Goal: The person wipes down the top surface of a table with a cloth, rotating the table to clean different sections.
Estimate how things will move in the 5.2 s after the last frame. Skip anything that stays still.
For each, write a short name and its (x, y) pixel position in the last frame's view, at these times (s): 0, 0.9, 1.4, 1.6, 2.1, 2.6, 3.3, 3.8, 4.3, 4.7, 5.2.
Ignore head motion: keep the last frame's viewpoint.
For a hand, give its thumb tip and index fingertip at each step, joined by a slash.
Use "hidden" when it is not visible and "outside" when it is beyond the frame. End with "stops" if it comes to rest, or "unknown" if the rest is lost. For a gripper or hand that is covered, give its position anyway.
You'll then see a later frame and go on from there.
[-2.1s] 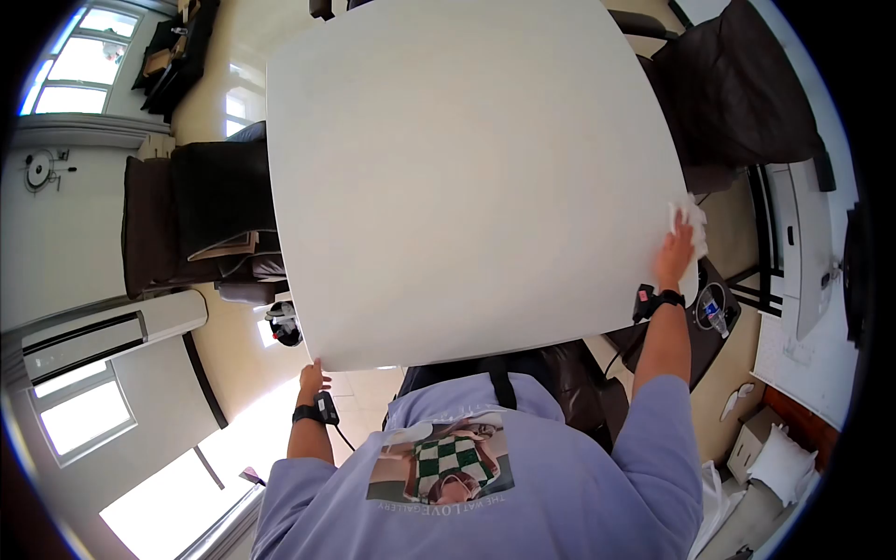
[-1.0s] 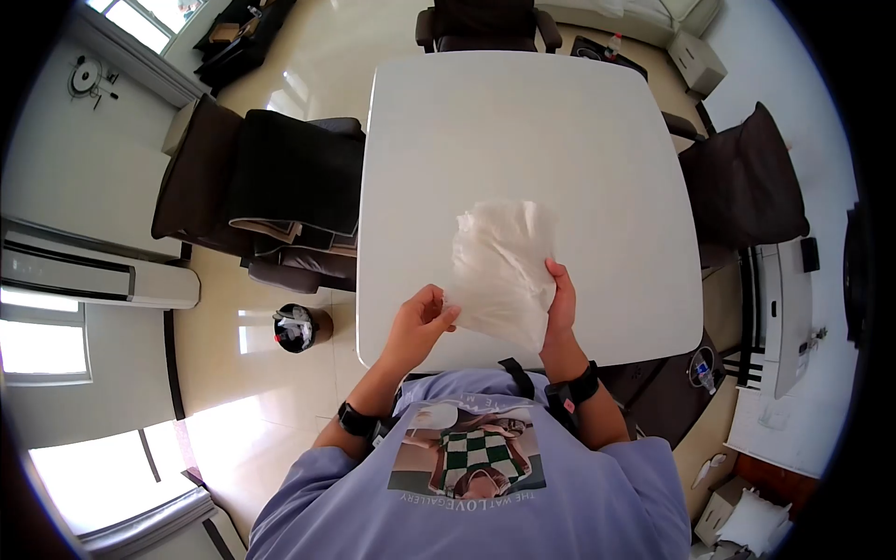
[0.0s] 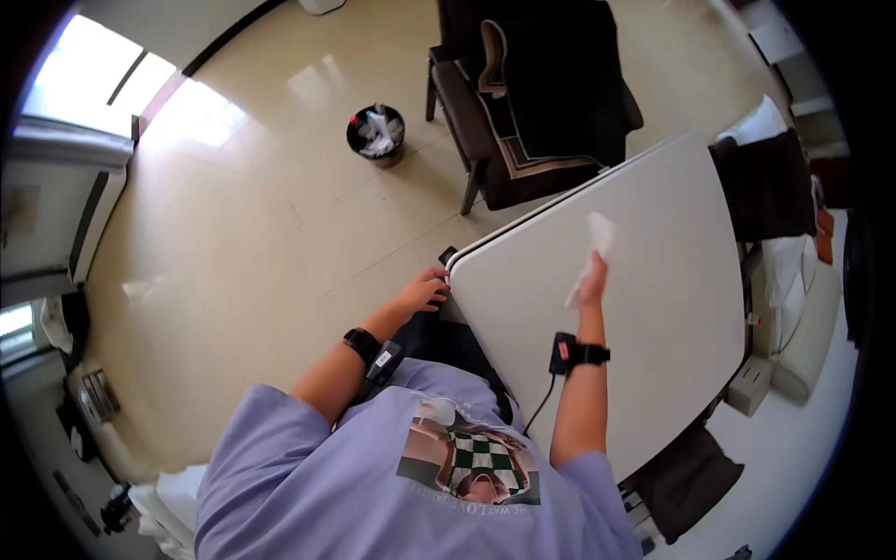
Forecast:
white wiping cloth: (595, 249) (531, 229) (486, 258) (518, 229) (470, 271) (532, 228) (484, 312) (484, 291) (525, 249) (644, 288) (598, 238)
left hand: (442, 278)/(448, 276) (427, 277)/(444, 289) (422, 272)/(446, 288) (423, 272)/(446, 288) (423, 269)/(445, 286) (426, 270)/(448, 287) (432, 245)/(441, 252) (454, 242)/(463, 253) (464, 249)/(464, 258) (466, 262)/(461, 260) (466, 263)/(460, 257)
right hand: (577, 245)/(582, 235) (512, 243)/(513, 219) (479, 280)/(462, 256) (510, 244)/(504, 220) (452, 310)/(437, 282) (521, 240)/(519, 212) (479, 355)/(464, 326) (475, 327)/(454, 299) (526, 269)/(528, 233) (677, 297)/(665, 277) (566, 233)/(582, 216)

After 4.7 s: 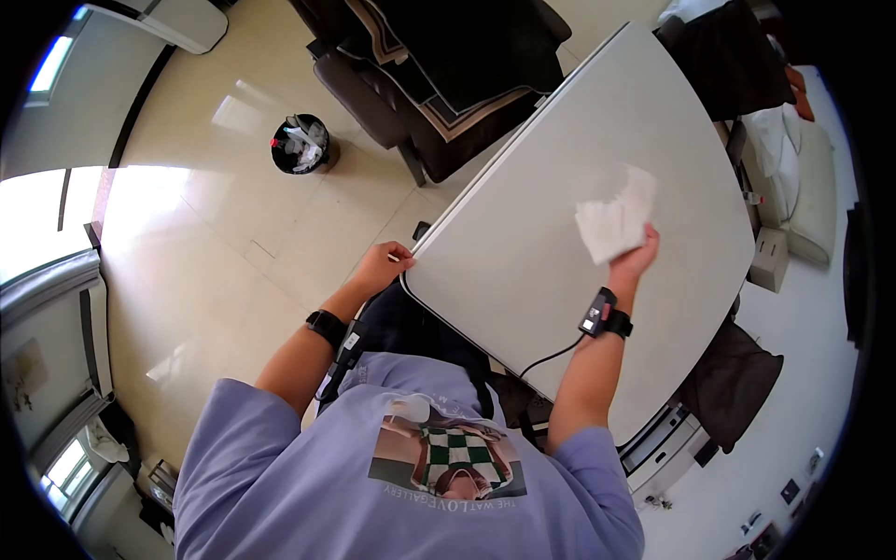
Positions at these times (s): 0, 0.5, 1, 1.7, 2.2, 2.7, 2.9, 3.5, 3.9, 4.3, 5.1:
white wiping cloth: (616, 220) (545, 182) (446, 287) (622, 183) (530, 169) (432, 278) (441, 263) (477, 224) (478, 260) (575, 171) (592, 180)
left hand: (412, 262)/(407, 260) (412, 263)/(405, 258) (411, 261)/(406, 258) (421, 266)/(403, 257) (413, 262)/(402, 272) (387, 256)/(391, 267) (398, 254)/(395, 264) (408, 268)/(398, 273) stops
right hand: (657, 222)/(637, 200) (507, 190)/(519, 164) (438, 327)/(425, 307) (635, 178)/(626, 169) (489, 192)/(497, 160) (433, 321)/(416, 302) (454, 278)/(435, 264) (465, 280)/(449, 253) (497, 267)/(475, 252) (546, 198)/(552, 165) (583, 200)/(589, 170)

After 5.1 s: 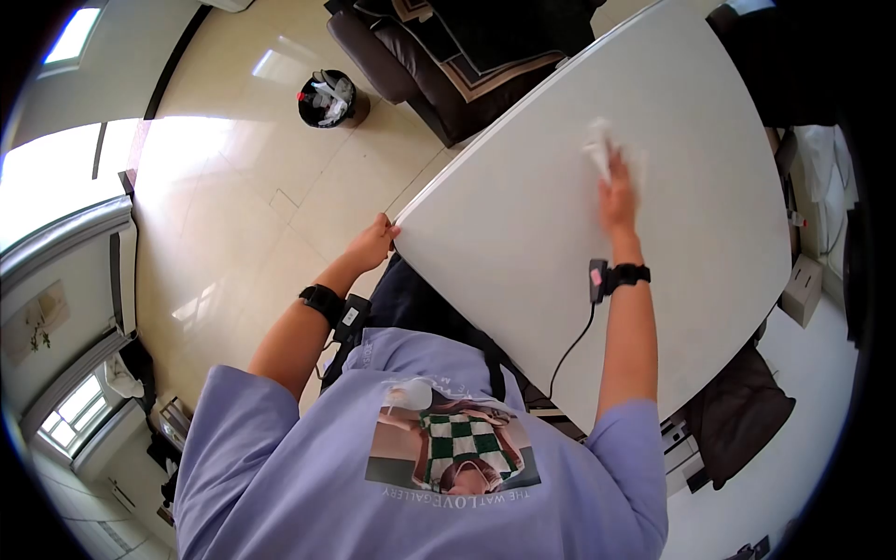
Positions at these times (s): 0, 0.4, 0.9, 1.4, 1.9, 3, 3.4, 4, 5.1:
white wiping cloth: (613, 157) (565, 192) (508, 258) (557, 233) (505, 305) (534, 326) (620, 236) (566, 375) (623, 366)
right hand: (602, 179)/(610, 145) (547, 220)/(551, 181) (517, 290)/(493, 273) (530, 264)/(546, 228) (492, 338)/(491, 311) (514, 352)/(515, 328) (594, 247)/(611, 224) (555, 390)/(561, 374) (611, 373)/(627, 373)

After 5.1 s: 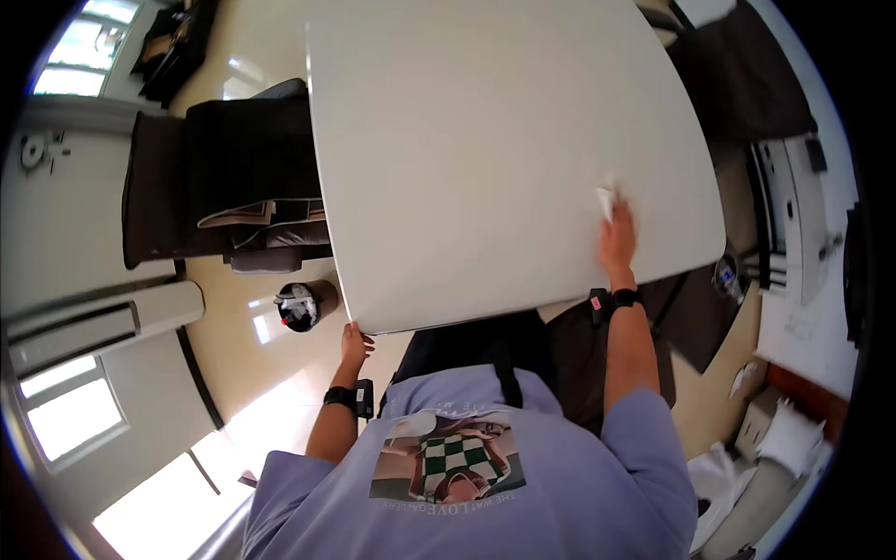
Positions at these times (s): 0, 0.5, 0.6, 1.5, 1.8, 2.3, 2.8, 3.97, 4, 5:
white wiping cloth: (612, 207) (463, 240) (438, 272) (416, 197) (425, 184) (639, 175) (518, 244) (527, 266) (534, 264) (590, 295)
left hand: (350, 319)/(356, 327) (357, 321)/(362, 327) (356, 319)/(362, 327) (358, 324)/(364, 331) (357, 325)/(362, 330) (343, 322)/(351, 338) (349, 321)/(360, 332) (493, 301)/(513, 278) (497, 300)/(518, 277) (569, 280)/(593, 255)
right hand: (612, 224)/(623, 206) (459, 297)/(430, 277) (459, 307)/(427, 294) (400, 262)/(376, 238) (451, 195)/(427, 173) (609, 179)/(625, 157) (550, 264)/(528, 243) (531, 304)/(515, 279) (536, 302)/(521, 275) (580, 319)/(573, 293)

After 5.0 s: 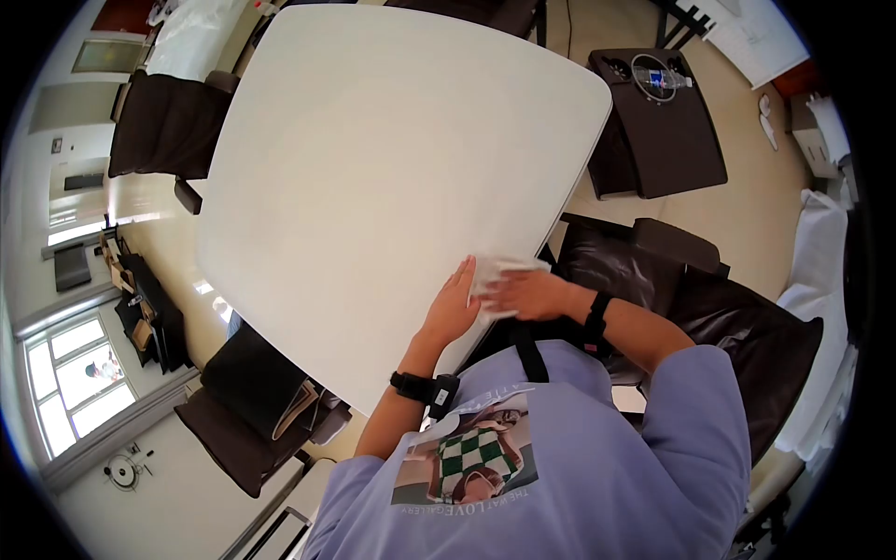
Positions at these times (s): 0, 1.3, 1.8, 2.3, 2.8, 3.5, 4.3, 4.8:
white wiping cloth: (505, 281) (568, 88) (471, 190) (453, 207) (497, 44) (419, 147) (436, 20) (403, 113)
left hand: (471, 297)/(470, 256) (474, 229)/(476, 194) (461, 239)/(455, 201) (437, 250)/(427, 220) (451, 248)/(427, 214) (454, 237)/(428, 215) (455, 241)/(428, 219) (436, 277)/(403, 255)
right hand: (518, 307)/(486, 301) (542, 117)/(536, 91) (484, 237)/(461, 219) (480, 216)/(443, 209) (497, 63)/(481, 41) (437, 183)/(410, 166) (436, 39)/(426, 25) (411, 147)/(384, 138)

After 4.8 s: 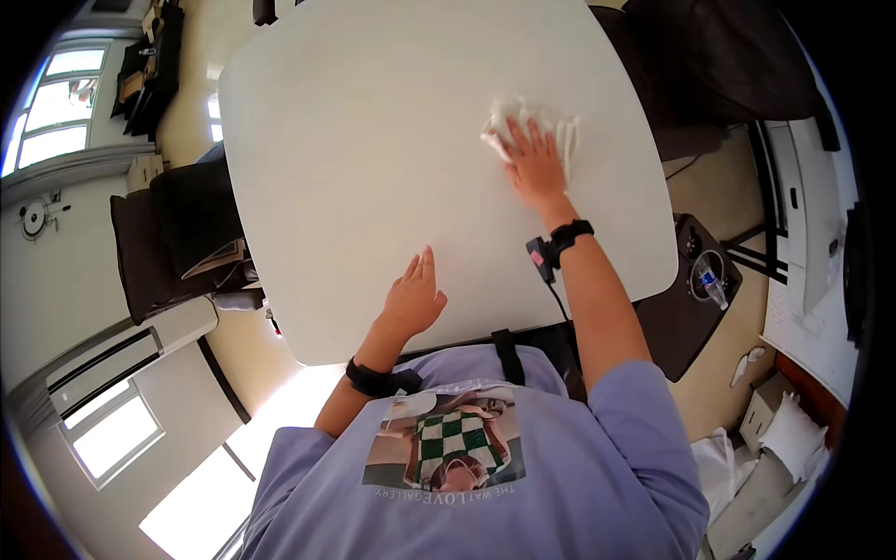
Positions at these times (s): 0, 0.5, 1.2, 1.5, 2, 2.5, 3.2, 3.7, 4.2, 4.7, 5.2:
white wiping cloth: (529, 137) (461, 283) (599, 349) (673, 278) (653, 271) (465, 301) (295, 336) (343, 299) (713, 179) (654, 155) (616, 155)
left hand: (434, 294)/(422, 250) (383, 325)/(382, 285) (373, 336)/(377, 299) (381, 328)/(377, 290) (370, 334)/(364, 298) (315, 359)/(307, 329) (276, 365)/(265, 347) (277, 332)/(275, 314) (368, 281)/(364, 249) (362, 282)/(354, 249) (334, 288)/(322, 261)
right hand: (507, 168)/(495, 139) (453, 325)/(438, 302) (628, 361)/(629, 339) (670, 283)/(679, 272) (627, 263)/(647, 247) (435, 301)/(437, 278) (287, 359)/(282, 343) (366, 279)/(356, 266) (700, 176)/(702, 173) (637, 155)/(654, 135) (592, 157)/(613, 137)

